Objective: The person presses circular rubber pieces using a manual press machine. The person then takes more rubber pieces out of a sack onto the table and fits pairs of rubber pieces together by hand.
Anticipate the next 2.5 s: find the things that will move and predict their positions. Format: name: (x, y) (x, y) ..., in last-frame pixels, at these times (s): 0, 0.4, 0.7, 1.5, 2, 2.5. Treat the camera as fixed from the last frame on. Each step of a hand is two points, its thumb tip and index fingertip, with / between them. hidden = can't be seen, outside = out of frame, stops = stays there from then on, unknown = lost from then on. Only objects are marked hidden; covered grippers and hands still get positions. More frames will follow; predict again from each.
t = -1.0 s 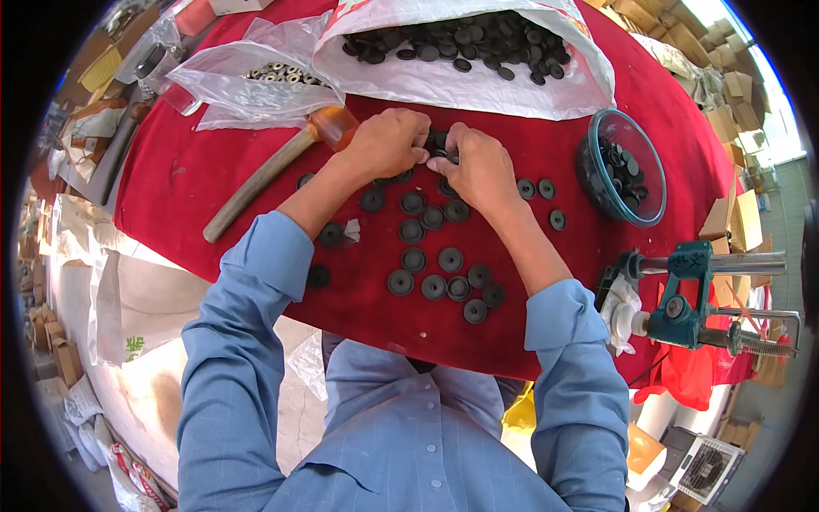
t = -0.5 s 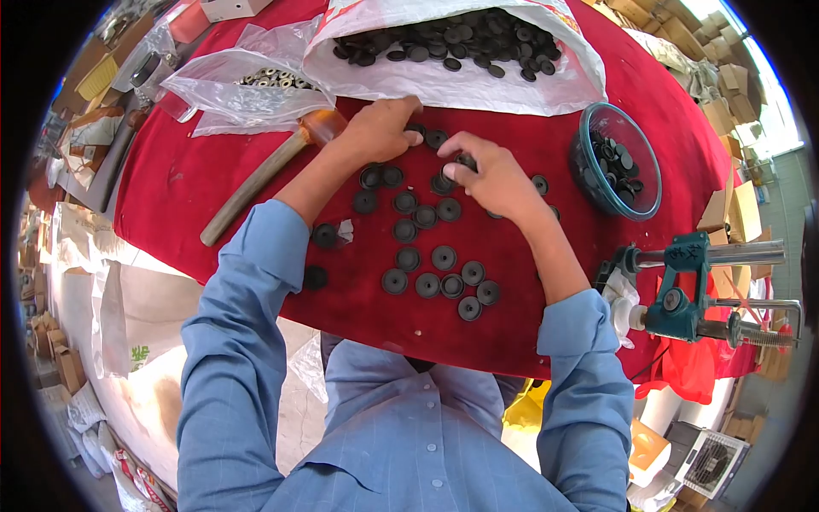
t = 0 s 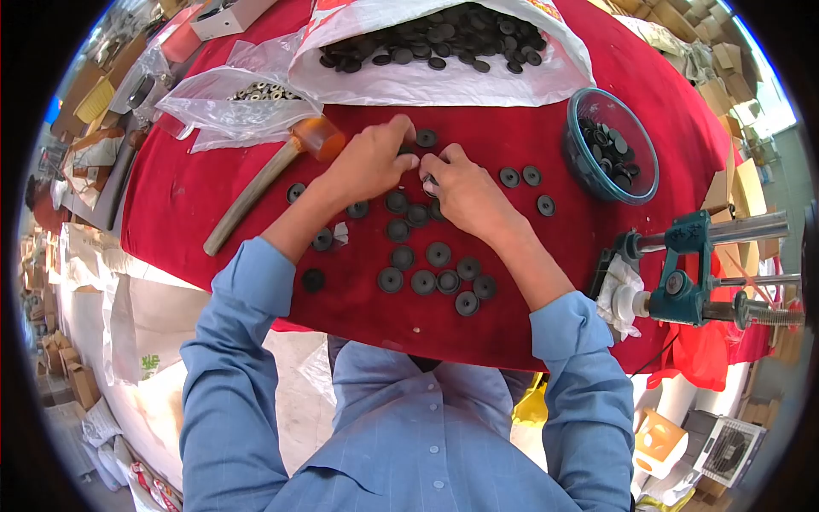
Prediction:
bunch of black rubber discs: (431, 182) (443, 180) (520, 136) hidden hidden hidden
black rubber disc: (407, 150) (419, 182) (485, 121) hidden hidden hidden
black rubber disc: hidden hidden hidden (382, 181) (398, 173) (396, 189)
black rubber disc: hidden hidden hidden (363, 187) (358, 183) (364, 154)
left hand: (413, 161)/(407, 139) (432, 196)/(424, 193) (510, 143)/(500, 143) (360, 152)/(363, 147) (367, 186)/(354, 170) (367, 159)/(360, 150)
right hand: (433, 186)/(430, 175) (440, 186)/(441, 170) (510, 133)/(517, 121) (450, 159)/(448, 147) (396, 169)/(404, 152) (402, 188)/(401, 170)

